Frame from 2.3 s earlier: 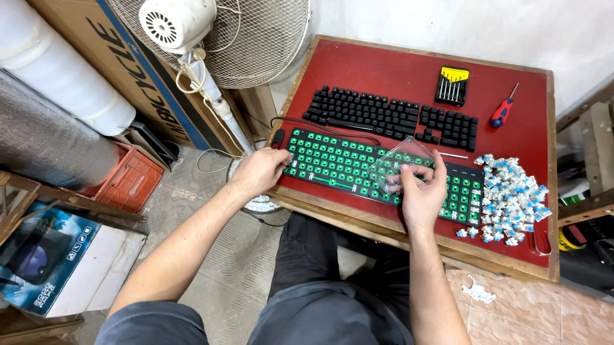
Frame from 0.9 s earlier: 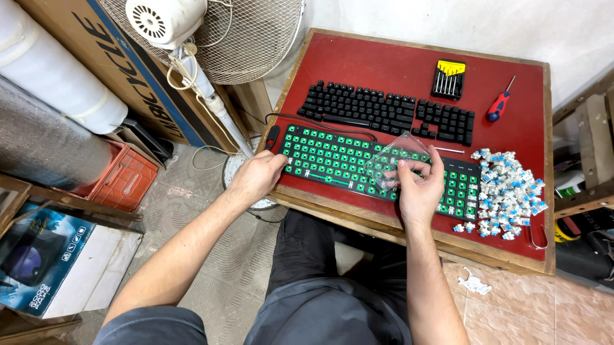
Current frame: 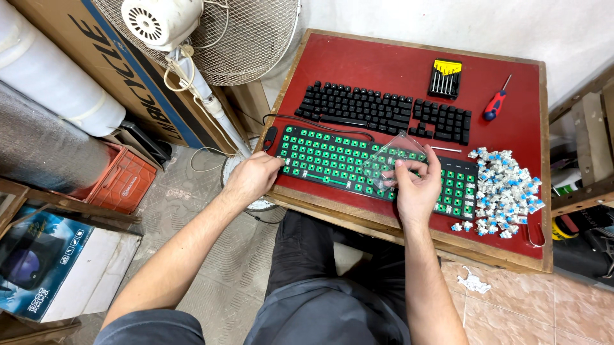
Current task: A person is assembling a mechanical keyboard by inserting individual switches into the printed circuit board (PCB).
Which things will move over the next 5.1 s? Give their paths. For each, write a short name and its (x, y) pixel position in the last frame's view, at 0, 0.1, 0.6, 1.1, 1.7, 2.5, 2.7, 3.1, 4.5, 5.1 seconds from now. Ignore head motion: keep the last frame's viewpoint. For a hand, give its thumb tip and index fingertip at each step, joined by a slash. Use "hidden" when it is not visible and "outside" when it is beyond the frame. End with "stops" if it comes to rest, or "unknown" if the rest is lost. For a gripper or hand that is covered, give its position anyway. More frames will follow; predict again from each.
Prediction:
left hand: (276, 170)/(280, 167) (276, 170)/(281, 167) (275, 170)/(281, 168) (276, 168)/(283, 164) (338, 156)/(344, 153) (368, 161)/(374, 161) (368, 162)/(373, 161) (366, 160)/(367, 163) (337, 183)/(338, 183) (336, 182)/(337, 182)

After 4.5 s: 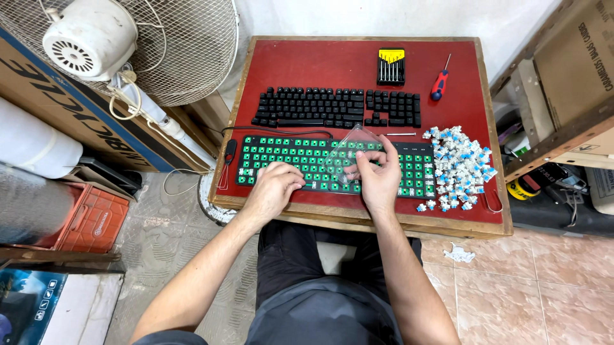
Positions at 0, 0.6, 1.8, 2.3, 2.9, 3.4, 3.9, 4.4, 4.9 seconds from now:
left hand: (301, 185)/(302, 185) (301, 184)/(301, 184) (295, 186)/(303, 184) (295, 186)/(302, 185) (314, 163)/(323, 158) (325, 175)/(330, 172) (325, 179)/(324, 174) (320, 176)/(316, 170) (291, 169)/(293, 167)

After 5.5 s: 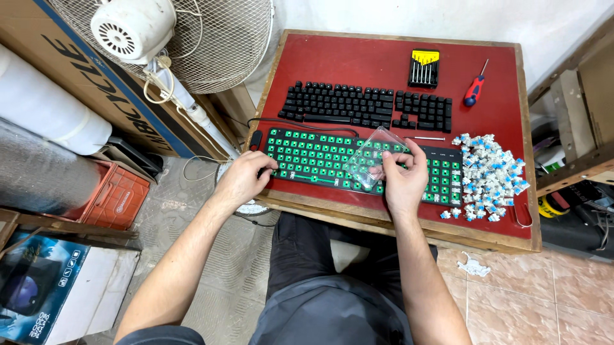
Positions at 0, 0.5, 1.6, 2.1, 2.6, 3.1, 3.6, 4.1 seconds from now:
left hand: (271, 172)/(277, 169) (271, 176)/(275, 174) (268, 160)/(273, 156) (277, 157)/(282, 154) (314, 158)/(321, 156) (312, 158)/(319, 159) stops

